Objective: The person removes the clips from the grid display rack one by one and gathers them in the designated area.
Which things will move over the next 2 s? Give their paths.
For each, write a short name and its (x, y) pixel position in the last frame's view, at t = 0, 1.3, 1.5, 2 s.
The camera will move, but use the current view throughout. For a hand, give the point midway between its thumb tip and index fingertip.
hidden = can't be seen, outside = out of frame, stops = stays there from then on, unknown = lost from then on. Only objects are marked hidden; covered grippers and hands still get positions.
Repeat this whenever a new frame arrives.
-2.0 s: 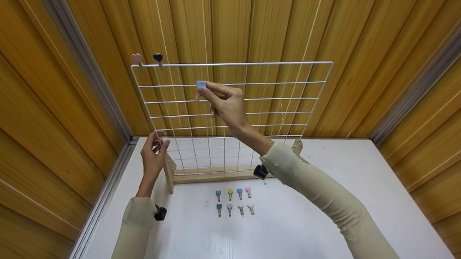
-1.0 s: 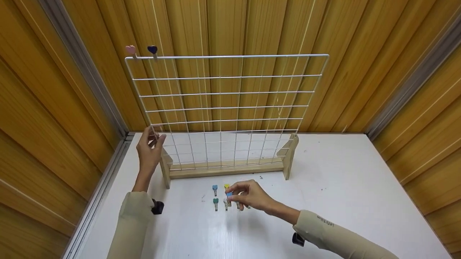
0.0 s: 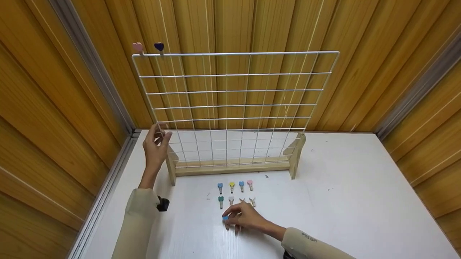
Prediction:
right hand: (228, 222) (232, 205) (231, 184) (207, 100)

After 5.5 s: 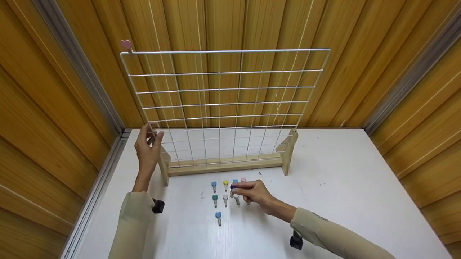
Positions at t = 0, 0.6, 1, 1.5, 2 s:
navy heart clip: (233, 189) (231, 205) (231, 213) stops
right hand: (236, 191) (233, 207) (233, 214) stops

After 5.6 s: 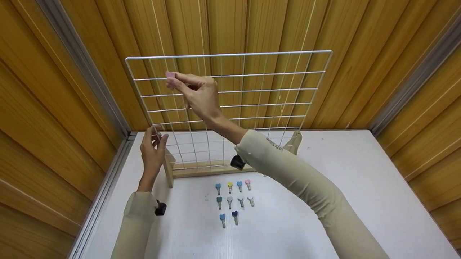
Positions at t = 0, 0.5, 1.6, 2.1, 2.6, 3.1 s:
pink heart clip: (171, 77) (206, 132) (248, 196) (251, 204) (253, 215) (255, 217)
right hand: (173, 80) (209, 134) (248, 198) (252, 205) (255, 216) (257, 217)

